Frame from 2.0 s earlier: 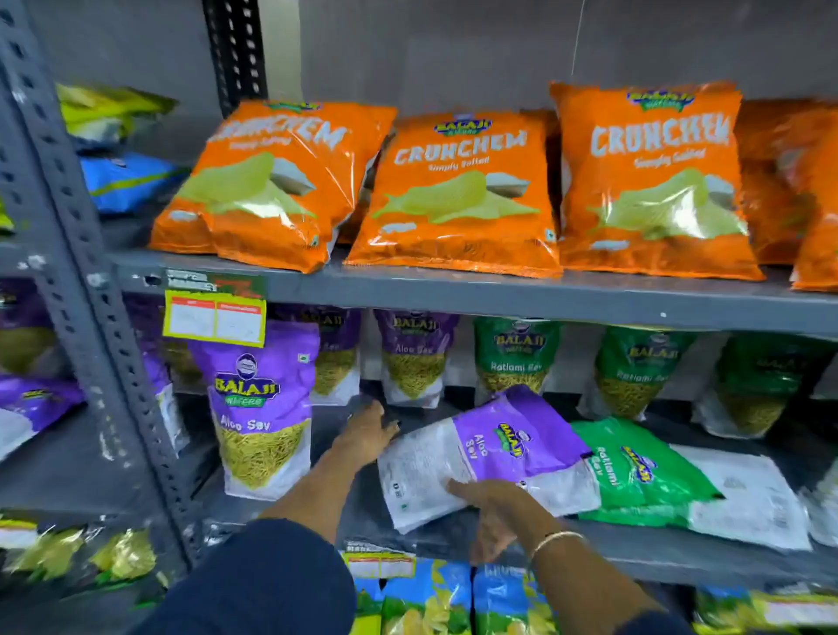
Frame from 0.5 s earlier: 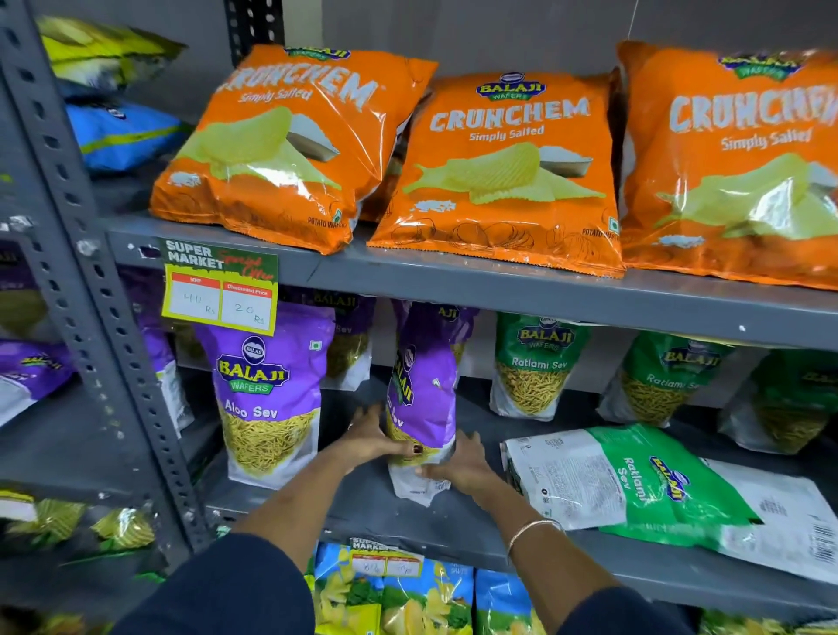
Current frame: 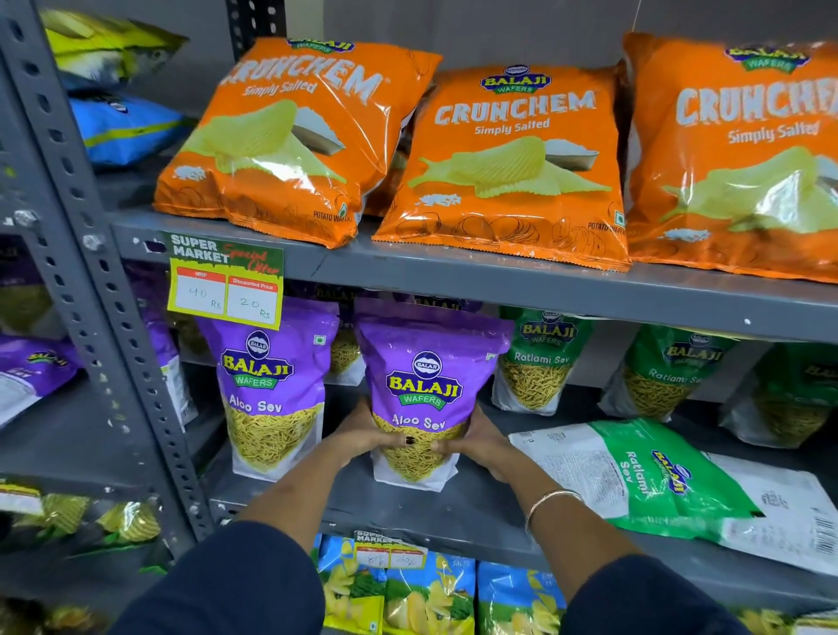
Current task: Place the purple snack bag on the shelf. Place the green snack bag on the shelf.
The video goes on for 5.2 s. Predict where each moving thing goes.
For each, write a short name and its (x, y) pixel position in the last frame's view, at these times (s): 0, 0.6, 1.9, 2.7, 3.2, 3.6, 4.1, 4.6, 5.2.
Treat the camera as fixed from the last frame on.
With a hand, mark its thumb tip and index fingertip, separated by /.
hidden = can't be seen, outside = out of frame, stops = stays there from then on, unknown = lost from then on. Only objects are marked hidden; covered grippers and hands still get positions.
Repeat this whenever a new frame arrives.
green Ratlami Sev snack bag: (626, 477) (626, 477) (567, 416) (574, 416) (575, 422) (568, 421) stops
green Ratlami Sev snack bag: (766, 513) (766, 513) (766, 513) (766, 513) (766, 513) (766, 513) (770, 499) (796, 510) (802, 457)
left hand: (420, 443)/(384, 405) (494, 463)/(479, 473) (521, 499)/(493, 443) (529, 477)/(523, 454) (535, 466)/(530, 418) (556, 466)/(513, 421) (594, 522)/(576, 540) (714, 498)/(705, 507) (717, 464)/(667, 420)
right hand: (430, 454)/(447, 406) (548, 473)/(565, 532) (581, 499)/(599, 471) (544, 497)/(586, 475) (563, 496)/(590, 458) (584, 486)/(595, 450) (669, 459)/(671, 439) (765, 477)/(758, 476) (759, 503)/(739, 452)

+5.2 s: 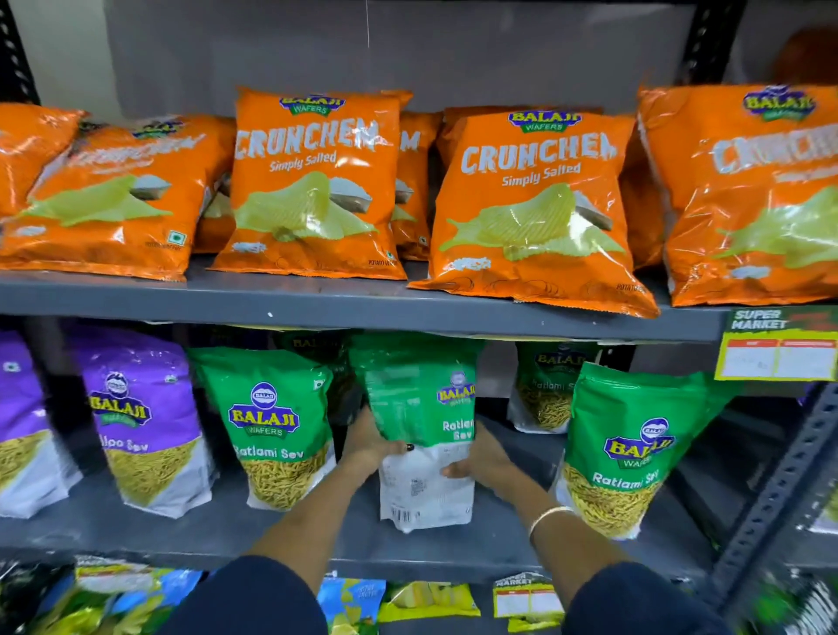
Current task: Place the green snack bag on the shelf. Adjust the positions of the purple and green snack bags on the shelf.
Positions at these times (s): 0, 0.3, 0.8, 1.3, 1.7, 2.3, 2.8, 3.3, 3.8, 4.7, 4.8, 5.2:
green Ratlami Sev snack bag: (272, 426) (272, 426) (272, 426) (272, 426) (272, 426) (272, 426) (272, 426) (278, 429) (274, 449) (280, 435) stops
green Ratlami Sev snack bag: (422, 429) (426, 431) (447, 428) (464, 423) (457, 435) (455, 441) (466, 439) stops
left hand: (410, 448)/(388, 413) (390, 476)/(390, 442) (439, 472)/(414, 412) (444, 474)/(424, 426) (436, 487)/(421, 444) (437, 509)/(414, 461) (371, 511)/(348, 517) (261, 473)/(257, 434) (264, 502)/(263, 454) (215, 512)/(202, 507) (157, 505)/(145, 509) (136, 495)/(130, 462)
right hand: (440, 479)/(453, 436) (451, 470)/(480, 451) (447, 492)/(471, 447) (472, 480)/(493, 441) (455, 481)/(473, 451) (467, 502)/(480, 461) (432, 569)/(458, 581) (287, 476)/(318, 441) (308, 392)/(323, 383) (256, 547)/(296, 551) (210, 528)/(241, 528) (119, 489)/(177, 449)

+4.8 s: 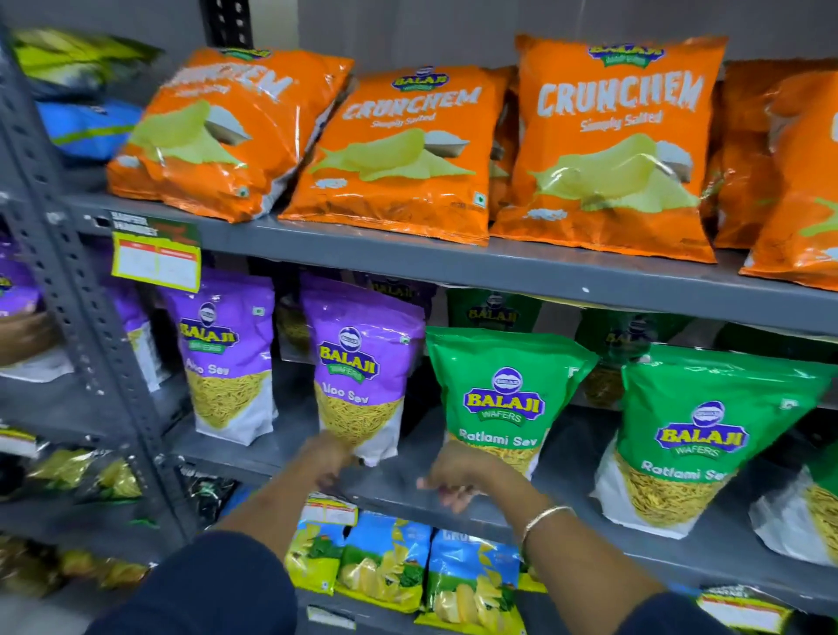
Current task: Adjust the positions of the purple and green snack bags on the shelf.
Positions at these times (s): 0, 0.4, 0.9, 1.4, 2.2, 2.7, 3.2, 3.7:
purple Aloo Sev snack bag: (360, 367) (351, 373) (338, 375) (351, 375) (337, 376) stops
green Ratlami Sev snack bag: (501, 408) (501, 408) (501, 408) (501, 408) (501, 408) (481, 408) (478, 407) (469, 406)
green Ratlami Sev snack bag: (694, 440) (694, 440) (694, 440) (694, 440) (694, 440) (694, 440) (694, 440) (662, 436)
left hand: (364, 455)/(352, 456) (341, 442)/(315, 409) (337, 442)/(306, 411) (332, 439)/(310, 404) (457, 480)/(427, 429) (464, 466)/(436, 424) (456, 490)/(423, 464) (650, 500)/(592, 442)
right hand: (421, 485)/(444, 489) (342, 437)/(372, 405) (369, 311)/(378, 300) (361, 452)/(396, 424) (511, 490)/(535, 468) (514, 344)/(571, 328) (525, 417)/(543, 404) (678, 503)/(691, 470)

